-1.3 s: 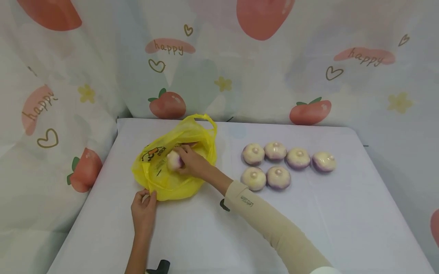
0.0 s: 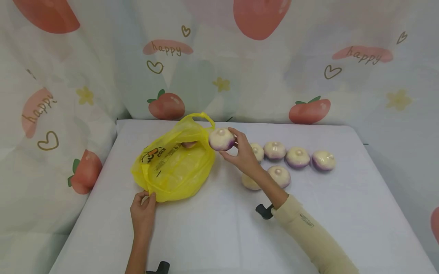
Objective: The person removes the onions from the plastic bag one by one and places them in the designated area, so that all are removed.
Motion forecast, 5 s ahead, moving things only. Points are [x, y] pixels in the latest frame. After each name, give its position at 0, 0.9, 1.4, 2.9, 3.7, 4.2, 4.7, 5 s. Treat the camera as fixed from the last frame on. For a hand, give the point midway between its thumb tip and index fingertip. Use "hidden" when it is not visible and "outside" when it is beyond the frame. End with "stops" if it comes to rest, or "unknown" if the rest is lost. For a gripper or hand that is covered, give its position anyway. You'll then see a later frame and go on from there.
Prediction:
purple and white onion: [222, 139] [262, 149] [286, 152] [302, 172] [303, 175] stops
right hand: [233, 141] [273, 151] [297, 155] [317, 174] [316, 178] [320, 171] [307, 163] [297, 158]

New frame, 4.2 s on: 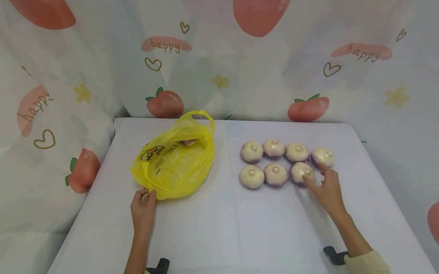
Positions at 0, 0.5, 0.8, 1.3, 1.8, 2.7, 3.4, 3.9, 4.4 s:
right hand: [319, 169] [306, 161] [296, 156] [277, 150] [261, 145] [225, 142] [200, 145] [194, 151] [193, 146]

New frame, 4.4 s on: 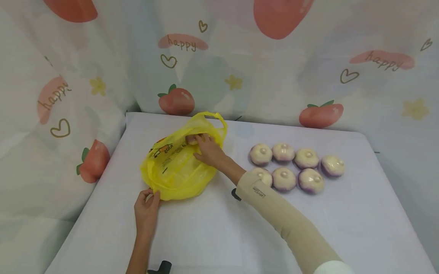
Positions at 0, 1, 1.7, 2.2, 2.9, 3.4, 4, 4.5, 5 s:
purple and white onion: [193, 140] [188, 142] [179, 152] [182, 157] [186, 160] [188, 162] [196, 149] [209, 141] [219, 140]
right hand: [203, 145] [198, 145] [188, 153] [187, 157] [190, 161] [190, 161] [204, 150] [219, 142] [228, 141]

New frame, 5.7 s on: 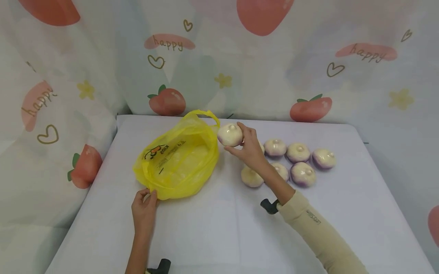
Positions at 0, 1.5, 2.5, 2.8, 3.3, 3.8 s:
purple and white onion: [230, 135] [289, 145] [322, 162] [331, 168] [330, 174] [328, 179]
right hand: [239, 135] [298, 145] [333, 164] [341, 170] [340, 177] [339, 181]

